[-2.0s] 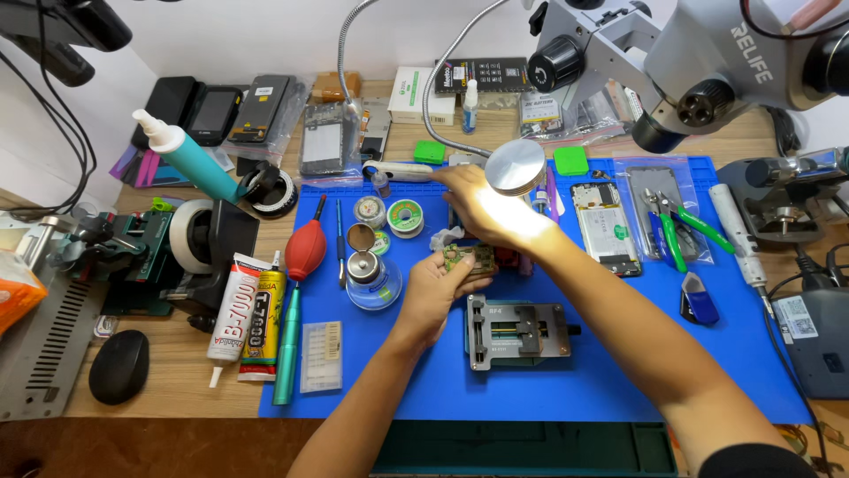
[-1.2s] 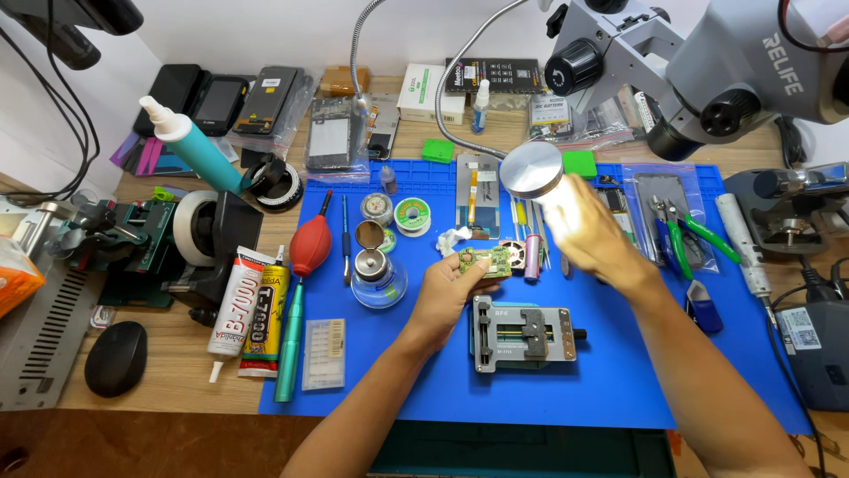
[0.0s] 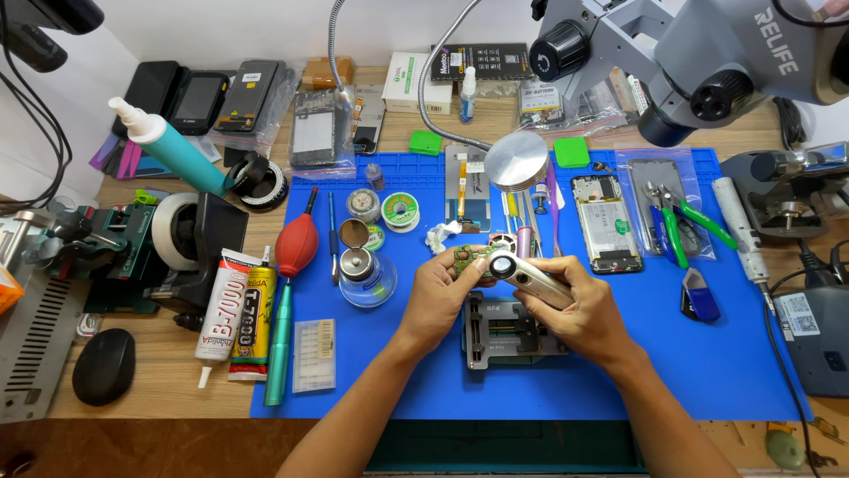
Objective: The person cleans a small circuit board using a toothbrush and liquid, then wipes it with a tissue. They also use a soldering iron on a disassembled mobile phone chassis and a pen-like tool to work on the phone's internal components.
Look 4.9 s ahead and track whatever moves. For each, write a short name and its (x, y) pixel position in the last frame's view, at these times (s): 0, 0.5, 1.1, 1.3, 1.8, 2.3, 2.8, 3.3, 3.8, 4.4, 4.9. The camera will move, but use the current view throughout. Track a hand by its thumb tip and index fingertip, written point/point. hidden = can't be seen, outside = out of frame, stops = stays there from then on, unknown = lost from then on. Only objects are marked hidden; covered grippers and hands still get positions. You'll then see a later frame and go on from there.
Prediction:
white handheld magnifier: (531, 279) (533, 279) (535, 278) (538, 278) (540, 280) (540, 282) (541, 283) (541, 281) (541, 283) (559, 267) (568, 262)
right hand: (519, 297)/(530, 264) (519, 298)/(532, 266) (519, 299)/(533, 266) (519, 296)/(532, 264) (520, 297)/(536, 266) (521, 298)/(537, 267) (522, 299)/(537, 268) (522, 298)/(537, 267) (524, 300)/(539, 269) (542, 282)/(564, 254) (549, 274)/(568, 248)

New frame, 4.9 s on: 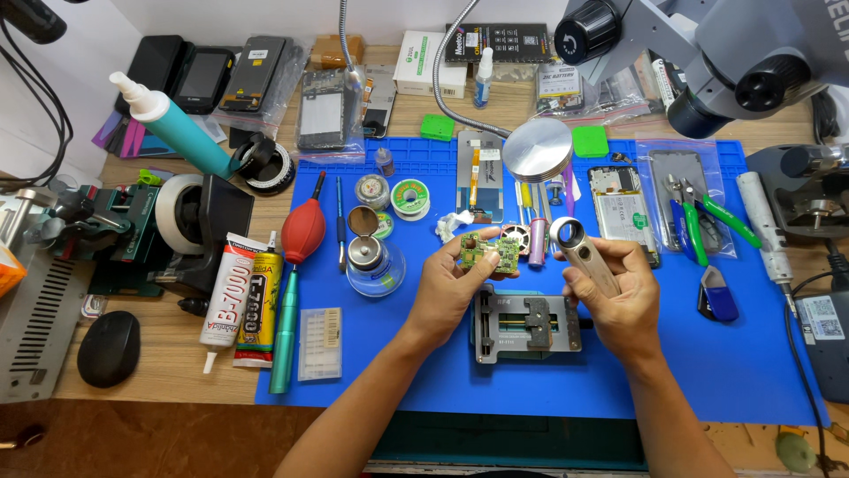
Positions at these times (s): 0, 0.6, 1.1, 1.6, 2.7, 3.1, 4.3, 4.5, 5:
white handheld magnifier: (585, 258) (551, 280) (552, 282) (552, 284) (547, 284) (546, 285) (543, 289) (543, 289) (556, 279)
right hand: (564, 269)/(585, 242) (533, 300)/(555, 267) (536, 300)/(559, 266) (532, 302)/(555, 268) (528, 303)/(547, 267) (526, 302)/(543, 265) (527, 308)/(544, 275) (526, 308)/(542, 275) (540, 295)/(562, 260)

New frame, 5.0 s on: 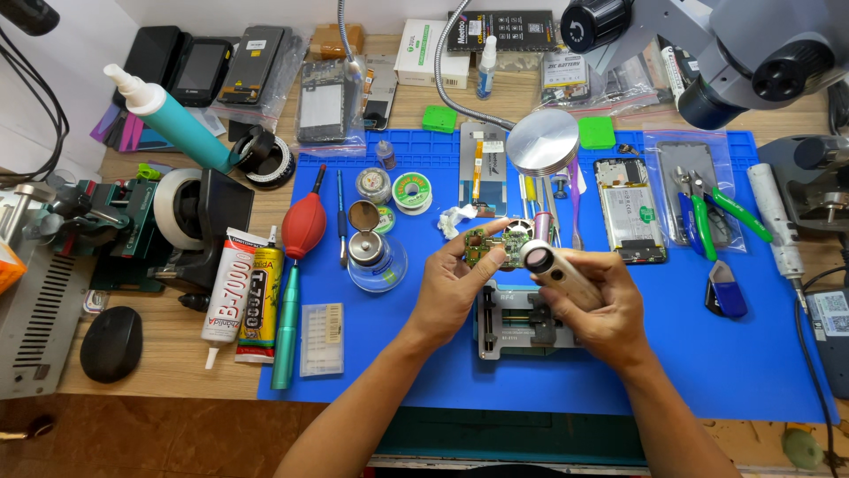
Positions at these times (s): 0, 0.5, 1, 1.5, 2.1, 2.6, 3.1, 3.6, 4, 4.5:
small green circuit board: (494, 247) (491, 247) (491, 246) (483, 242) (482, 244) (476, 244) (502, 263) (503, 275) stops
white handheld magnifier: (561, 276) (586, 252) (585, 253) (584, 254) (581, 248) (599, 258) (624, 275) (650, 293) stops
left hand: (504, 248)/(505, 213) (509, 249)/(508, 219) (505, 254)/(503, 219) (498, 254)/(495, 220) (498, 255)/(488, 233) (486, 244)/(472, 239) (511, 268)/(505, 255) (507, 283)/(502, 263) stops
right hand: (544, 292)/(567, 256) (569, 267)/(597, 239) (568, 265)/(595, 237) (566, 267)/(595, 238) (573, 260)/(579, 230) (593, 274)/(591, 252) (587, 281)/(579, 270) (515, 268)/(513, 266) stops

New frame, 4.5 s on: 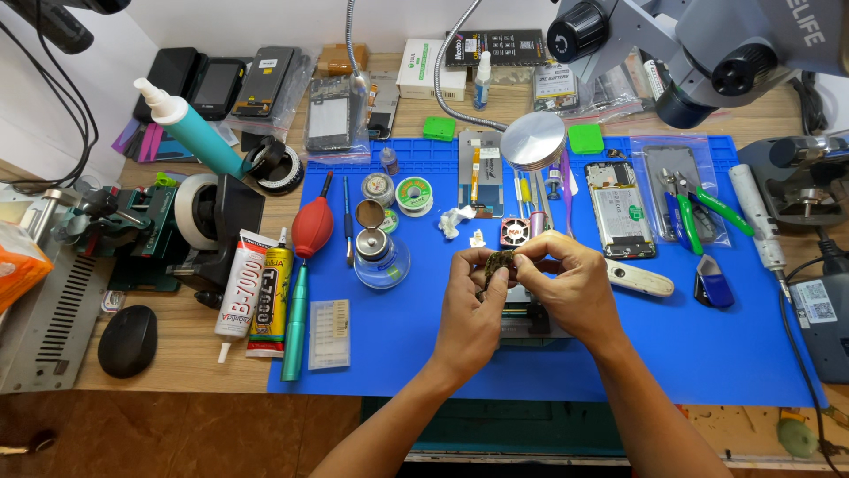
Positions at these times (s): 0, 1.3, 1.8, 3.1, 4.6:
small green circuit board: (497, 267) (495, 273) (494, 271) (466, 274) (425, 294)
gray metal circuit board clamp: (528, 320) (528, 320) (528, 320) (528, 320) (521, 299)
left hand: (501, 270)/(499, 256) (499, 270)/(499, 257) (504, 276)/(501, 258) (473, 275)/(466, 250) (437, 314)/(422, 275)
right hand: (509, 256)/(509, 259) (512, 262)/(510, 269) (510, 272)/(515, 263) (585, 229)/(582, 220) (524, 331)/(533, 268)

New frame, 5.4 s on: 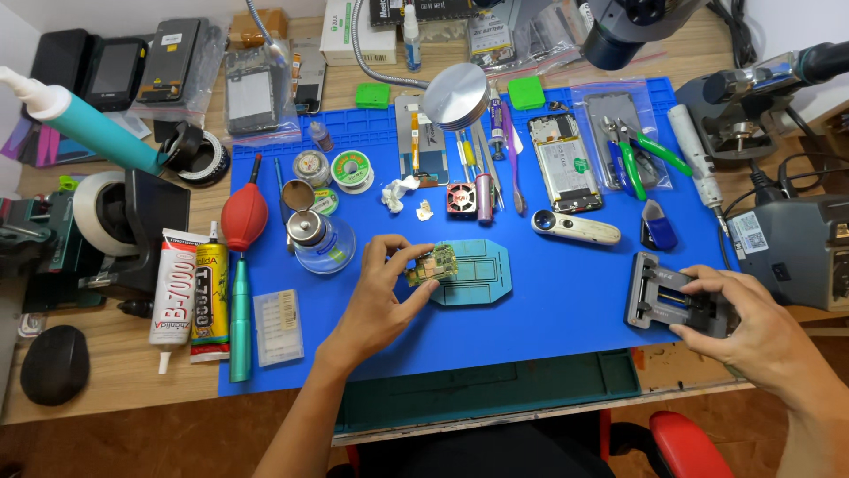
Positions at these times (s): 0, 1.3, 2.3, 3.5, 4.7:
small green circuit board: (432, 266) (442, 297) stops
left hand: (432, 283)/(432, 246) (444, 317)/(440, 283) (437, 312)/(430, 273) stops
right hand: (679, 335)/(683, 295) (453, 126)/(475, 93) (502, 271)/(482, 263) (498, 269)/(472, 262) (498, 274)/(466, 268)

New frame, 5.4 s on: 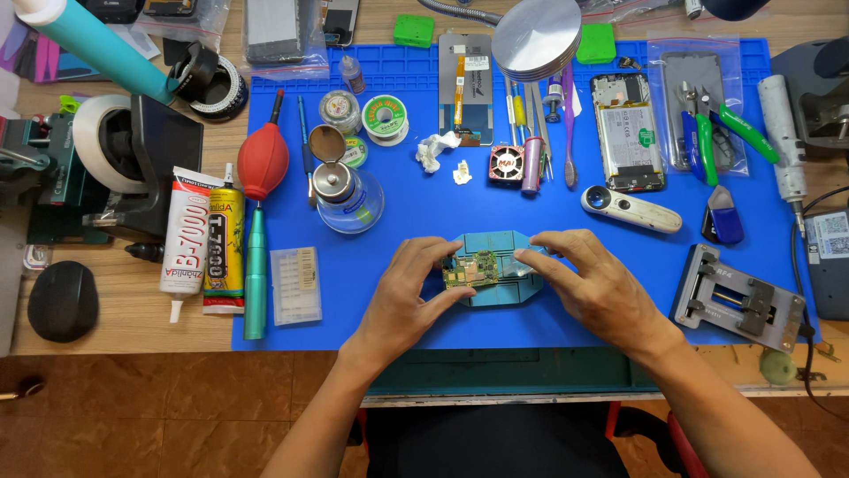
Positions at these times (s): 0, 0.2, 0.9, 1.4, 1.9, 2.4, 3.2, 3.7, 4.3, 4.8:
small clear plastic bottle: (520, 264) (521, 265) (562, 224) (608, 166) (596, 156) (584, 146) stops
purple toothbrush: (569, 126) (569, 126) (569, 126) (569, 126) (572, 122) (695, 219) (543, 286) (529, 288) (511, 298) (526, 283)
left hand: (468, 285)/(461, 237) (468, 284)/(460, 237) (470, 290)/(468, 244) (468, 291)/(467, 246) (467, 291)/(464, 243) (465, 290)/(461, 242) (476, 300)/(463, 272) (478, 301)/(460, 270) (476, 302)/(458, 264) (477, 302)/(458, 262)
right hand: (546, 262)/(517, 251) (544, 262)/(520, 251) (549, 244)/(568, 213) (597, 181)/(602, 148) (559, 179)/(593, 165) (740, 204)/(758, 203) (571, 315)/(562, 281) (544, 335)/(534, 305) (541, 330)/(532, 299) (542, 329)/(532, 299)

